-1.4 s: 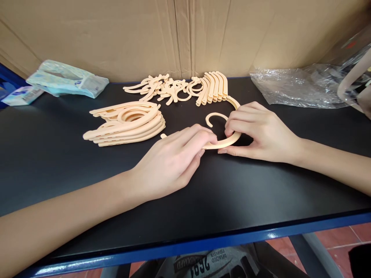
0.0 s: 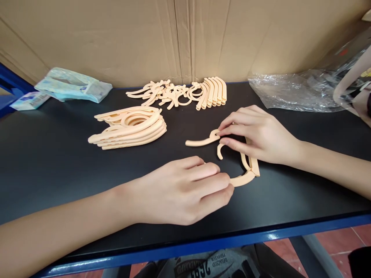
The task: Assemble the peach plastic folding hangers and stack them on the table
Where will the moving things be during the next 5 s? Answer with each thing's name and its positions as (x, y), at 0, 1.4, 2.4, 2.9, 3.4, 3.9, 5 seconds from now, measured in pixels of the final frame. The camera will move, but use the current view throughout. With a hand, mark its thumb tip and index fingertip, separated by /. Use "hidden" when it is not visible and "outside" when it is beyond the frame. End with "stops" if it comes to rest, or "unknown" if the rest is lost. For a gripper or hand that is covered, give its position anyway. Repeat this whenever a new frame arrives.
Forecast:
peach folding hanger with hook: (242, 161) (209, 167) (205, 157) (196, 155) (193, 153) stops
small peach hanger end clip: (204, 141) (221, 123) (218, 119) stops
left hand: (220, 192)/(226, 187) (209, 163)/(193, 167) (218, 176)/(219, 167) (217, 181)/(216, 173) (216, 178)/(213, 168) stops
right hand: (223, 141)/(220, 140) (225, 137)/(225, 138) (229, 137)/(221, 137) (227, 135)/(219, 133) (230, 133)/(218, 132) (227, 135)/(219, 132) (226, 135)/(219, 133)

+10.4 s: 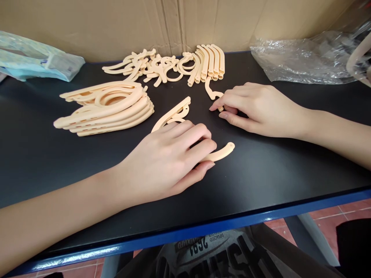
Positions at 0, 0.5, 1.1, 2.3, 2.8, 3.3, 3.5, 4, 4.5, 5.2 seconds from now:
peach folding hanger with hook: (184, 132) (184, 132) (184, 133) (182, 135) (182, 133) (172, 136) (172, 134) (169, 131) stops
small peach hanger end clip: (213, 94) (213, 94) (213, 94) (208, 96) (223, 95) (227, 112) (231, 112) (230, 117) (225, 137) (228, 141)
left hand: (208, 159)/(209, 152) (209, 158)/(208, 152) (208, 160)/(208, 152) (209, 160)/(207, 154) (206, 157)/(206, 157) (211, 162)/(204, 158) (210, 162)/(211, 154) (196, 161)/(206, 158) (208, 159)/(186, 166) (207, 158)/(196, 159)
right hand: (223, 114)/(213, 112) (222, 114)/(214, 112) (223, 116)/(212, 114) (218, 124)/(204, 111) (224, 115)/(212, 114) (219, 115)/(218, 115) (221, 117)/(224, 116) (221, 123)/(226, 120) (222, 130)/(214, 129) (225, 129)/(217, 133)

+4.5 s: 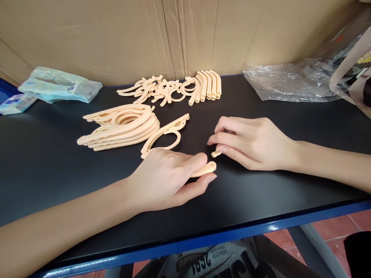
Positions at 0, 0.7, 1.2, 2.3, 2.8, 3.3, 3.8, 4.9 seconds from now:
small peach hanger end clip: (224, 151) (226, 154) (221, 156) (224, 160) (229, 160) (230, 162) (229, 162) (229, 158)
left hand: (209, 171)/(189, 178) (208, 170)/(198, 171) (209, 169)/(199, 169) (211, 169)/(205, 162) (210, 171)/(201, 169) (210, 171)/(200, 170) (210, 171)/(202, 171) (208, 167)/(200, 168)
right hand: (220, 146)/(214, 143) (223, 144)/(216, 148) (217, 167)/(224, 162) (214, 170)/(230, 164) (217, 169)/(233, 165) (217, 166)/(233, 164) (217, 165)/(234, 165) (217, 161)/(231, 160)

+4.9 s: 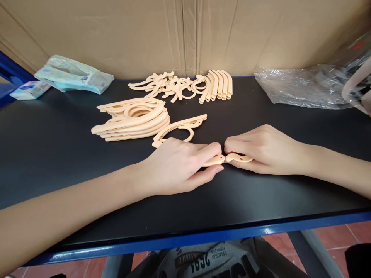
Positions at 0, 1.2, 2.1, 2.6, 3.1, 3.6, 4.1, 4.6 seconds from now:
left hand: (218, 164)/(209, 165) (218, 162)/(209, 161) (224, 161)/(214, 157) stops

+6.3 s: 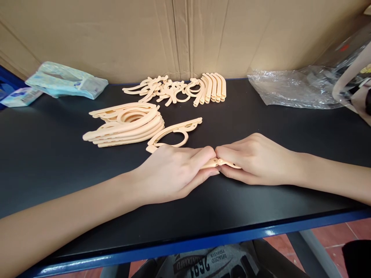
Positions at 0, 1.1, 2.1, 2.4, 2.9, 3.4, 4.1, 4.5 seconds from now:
left hand: (216, 168)/(205, 167) (213, 168)/(206, 166) (213, 168)/(206, 166) (214, 167)/(206, 165) (216, 166)/(208, 163) (215, 167)/(212, 158) (215, 166)/(210, 161) (214, 166)/(210, 162)
right hand: (219, 164)/(233, 168) (219, 165)/(235, 168) (219, 165)/(234, 168) (218, 161)/(234, 166) (217, 160)/(231, 164) (218, 159)/(226, 163) stops

